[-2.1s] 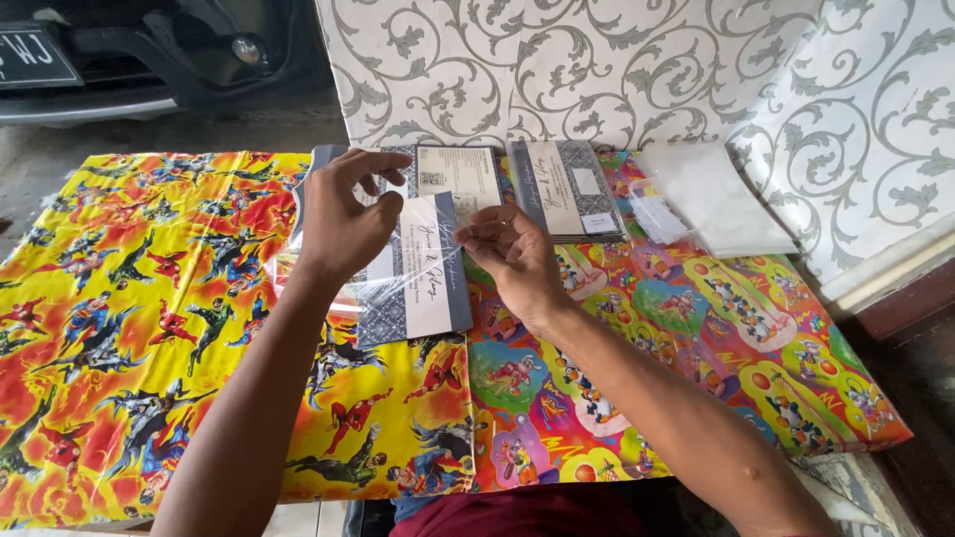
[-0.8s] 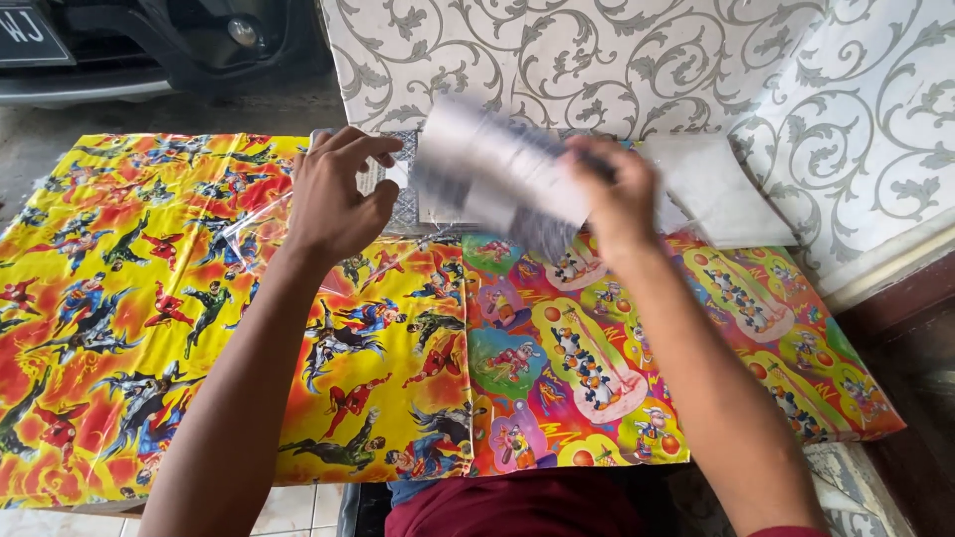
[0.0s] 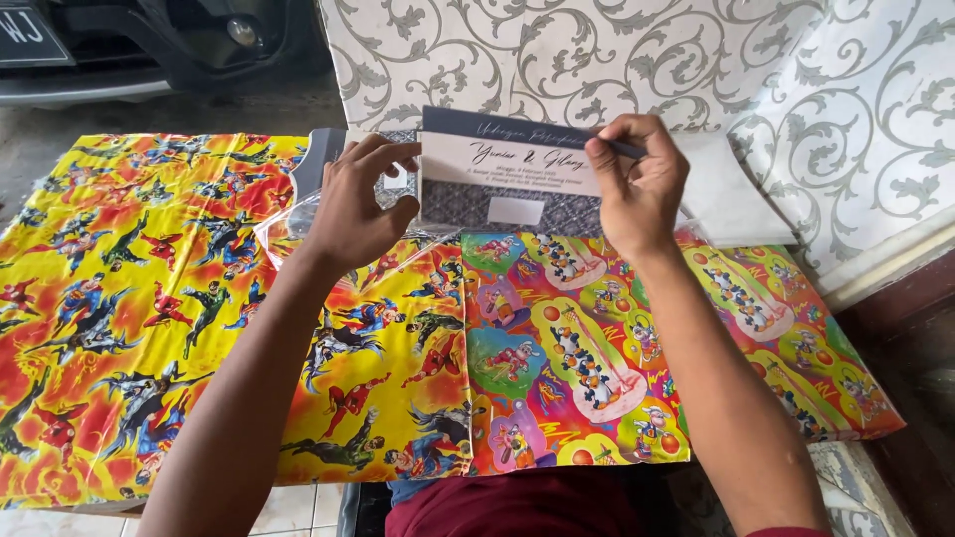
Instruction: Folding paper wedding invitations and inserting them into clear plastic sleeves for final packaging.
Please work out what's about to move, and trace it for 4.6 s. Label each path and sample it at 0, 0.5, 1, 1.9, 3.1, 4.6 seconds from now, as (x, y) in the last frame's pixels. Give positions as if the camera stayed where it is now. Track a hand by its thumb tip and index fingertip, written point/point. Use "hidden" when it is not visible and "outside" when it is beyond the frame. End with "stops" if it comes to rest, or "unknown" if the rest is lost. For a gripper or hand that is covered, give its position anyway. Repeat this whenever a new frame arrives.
folded blue and cream wedding invitation: (525, 175) (501, 206) (508, 222) (509, 239) (534, 218) (550, 196)
clear plastic sleeve: (340, 231) (327, 223) (333, 233) (346, 250) (364, 215) (392, 190)
left hand: (407, 205)/(422, 149) (405, 200)/(410, 164) (408, 215)/(431, 159) (426, 231)/(452, 184) (463, 289)/(461, 162) (437, 194)/(435, 209)
right hand: (591, 137)/(604, 141) (543, 175)/(543, 161) (541, 175)/(537, 169) (534, 194)/(530, 190) (563, 173)/(563, 166) (589, 161)/(594, 151)

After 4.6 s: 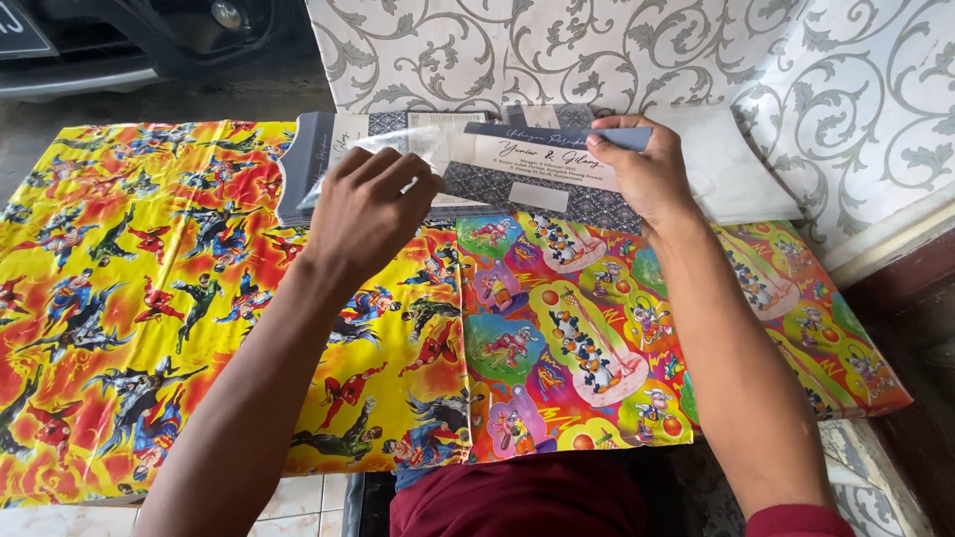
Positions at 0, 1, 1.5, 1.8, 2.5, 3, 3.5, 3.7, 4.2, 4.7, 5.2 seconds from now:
folded blue and cream wedding invitation: (546, 176) (552, 173) (546, 177) (530, 200) (522, 210) (511, 211) (479, 196) (464, 199) (450, 191) (445, 191) (415, 210)
clear plastic sleeve: (380, 175) (397, 169) (391, 182) (370, 215) (370, 227) (385, 218) (390, 211) (396, 207) (375, 207) (379, 209) (404, 212)
left hand: (428, 177)/(426, 193) (442, 178)/(446, 194) (495, 258)/(474, 172) (465, 282)/(444, 148) (474, 300)/(458, 158) (476, 303)/(465, 150) (470, 287)/(448, 141) (467, 284)/(448, 143) (473, 276)/(447, 127) (471, 278)/(445, 127) (468, 279)/(455, 132)
right hand: (586, 138)/(592, 127) (593, 137)/(598, 125) (589, 129)/(599, 118) (554, 155)/(562, 137) (543, 156)/(549, 140) (542, 155)/(547, 140) (560, 136)/(560, 134) (545, 139)/(541, 135) (534, 161)/(541, 131) (531, 158)/(537, 132) (505, 179)/(512, 174)

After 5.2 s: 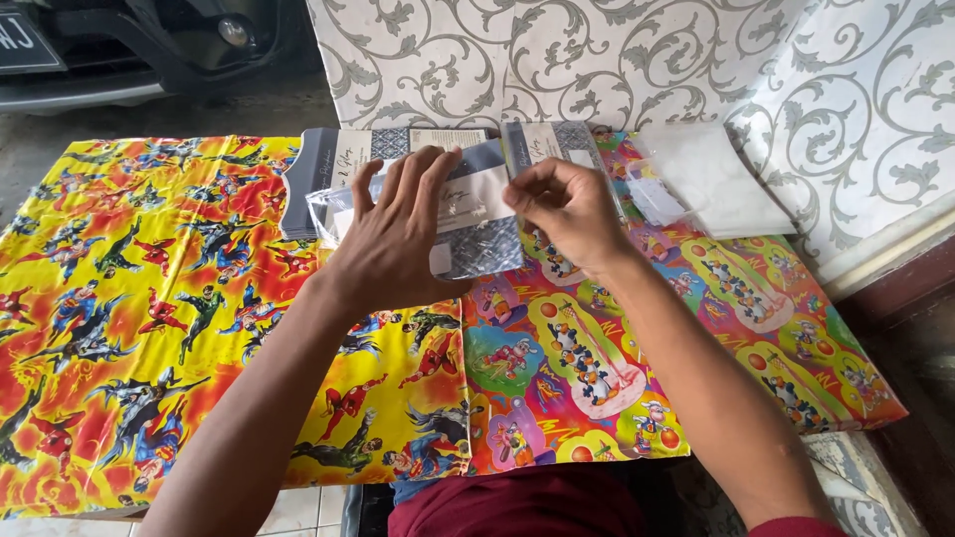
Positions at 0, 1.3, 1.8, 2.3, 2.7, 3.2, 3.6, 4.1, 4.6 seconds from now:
folded blue and cream wedding invitation: (418, 224) (403, 236) (401, 237) (427, 255) (425, 257) (419, 265) (413, 259) (415, 254) (415, 252)
clear plastic sleeve: (407, 225) (405, 236) (405, 236) (430, 253) (429, 256) (421, 263) (417, 257) stops
small white paper slip: hidden hidden hidden hidden hidden hidden (685, 167) (600, 150) (477, 235)
left hand: (469, 291)/(457, 149) (459, 295)/(470, 177) (459, 293)/(454, 160) (445, 224)/(409, 166) (435, 226)/(411, 184) (429, 220)/(418, 206) (417, 207)/(420, 203) (421, 197)/(423, 198) (423, 191)/(422, 197)
right hand: (506, 194)/(512, 189) (494, 215)/(495, 196) (491, 240)/(487, 217) (523, 210)/(505, 195) (674, 177)/(683, 180) (665, 193)/(673, 191) (686, 168)/(683, 160) (616, 166)/(601, 138) (482, 243)/(466, 213)

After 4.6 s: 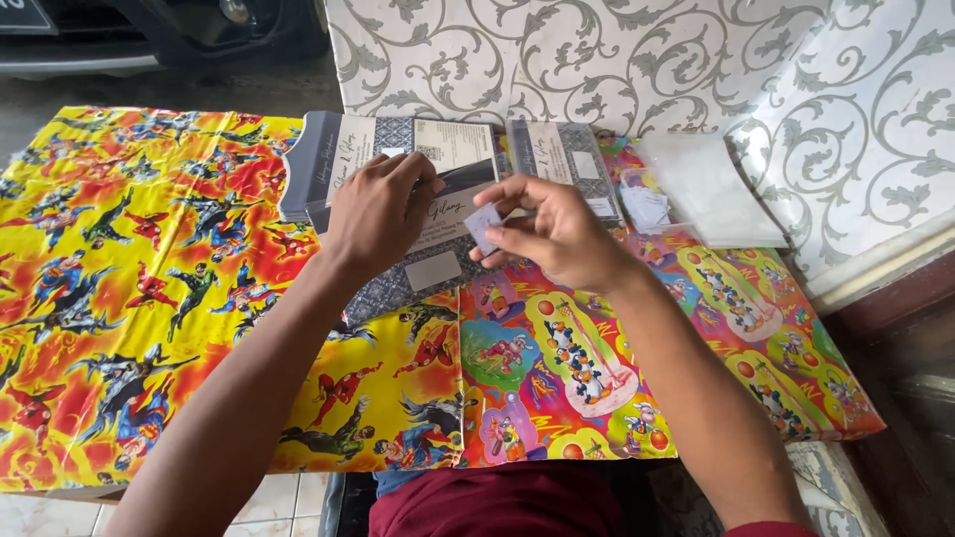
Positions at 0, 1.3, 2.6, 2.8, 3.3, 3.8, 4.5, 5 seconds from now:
folded blue and cream wedding invitation: (419, 242) (429, 242) (430, 226) (436, 222) (473, 293) (469, 311) (475, 317) (480, 317)
clear plastic sleeve: (422, 240) (433, 240) (433, 223) (439, 219) (473, 290) (469, 308) (475, 314) (480, 314)
small white paper slip: (485, 228) (483, 262) (480, 246) (489, 235) (521, 261) (513, 274) stops
left hand: (431, 181)/(430, 187) (446, 183)/(441, 191) (421, 177)/(409, 159) (421, 175)/(398, 146) (437, 210)/(423, 168) (441, 237)/(451, 213) (441, 243)/(437, 233) (429, 241)/(430, 236)
right hand: (490, 237)/(475, 206) (508, 236)/(496, 222) (529, 188)/(530, 177) (524, 201)/(527, 186) (519, 213)/(515, 213) (502, 238)/(502, 236) stops

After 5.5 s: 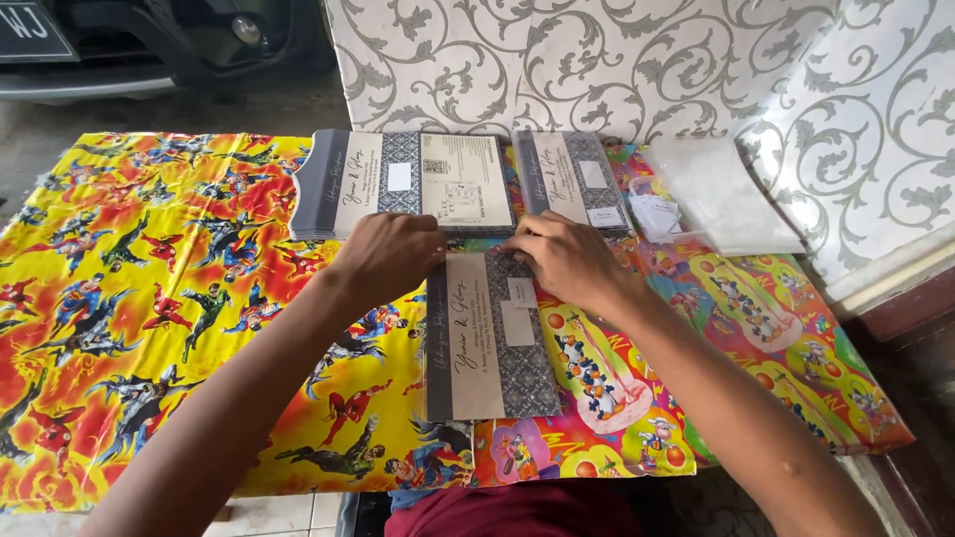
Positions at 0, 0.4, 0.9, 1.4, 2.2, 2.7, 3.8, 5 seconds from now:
left hand: (444, 254)/(434, 255) (442, 260)/(435, 261) (440, 256)/(430, 259) (438, 254)/(433, 257) (433, 252)/(434, 254) (433, 263)/(435, 249) (417, 285)/(426, 269) (413, 280)/(429, 277)

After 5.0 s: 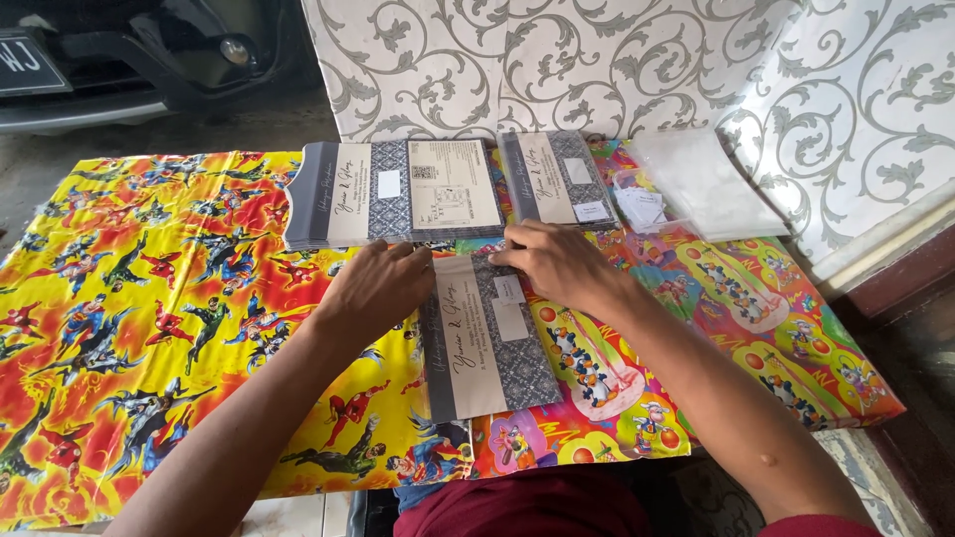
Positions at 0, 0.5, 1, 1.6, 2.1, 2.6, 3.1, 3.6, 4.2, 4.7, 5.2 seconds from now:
folded blue and cream wedding invitation: (485, 334) (485, 334) (544, 328) (542, 334) (542, 335) (547, 329) (547, 329) (548, 328) (547, 339) stops
clear plastic sleeve: (485, 333) (485, 333) (544, 328) (542, 334) (542, 335) (547, 329) (547, 329) (548, 328) (547, 339) stops
small white paper slip: (509, 289) (509, 289) (542, 277) hidden hidden (548, 276) (551, 277) (551, 276) hidden hidden hidden
left hand: (406, 284)/(422, 280) (406, 289)/(423, 281) (456, 313)/(456, 295) (456, 314)/(462, 299) stops
right hand: (520, 255)/(506, 265) (515, 256)/(507, 267) (551, 248)/(537, 258) (482, 282)/(480, 281) (457, 283)/(478, 282) (502, 255)/(537, 259) (541, 243)/(560, 246) (540, 242)/(553, 253) (454, 284)/(476, 287) stops

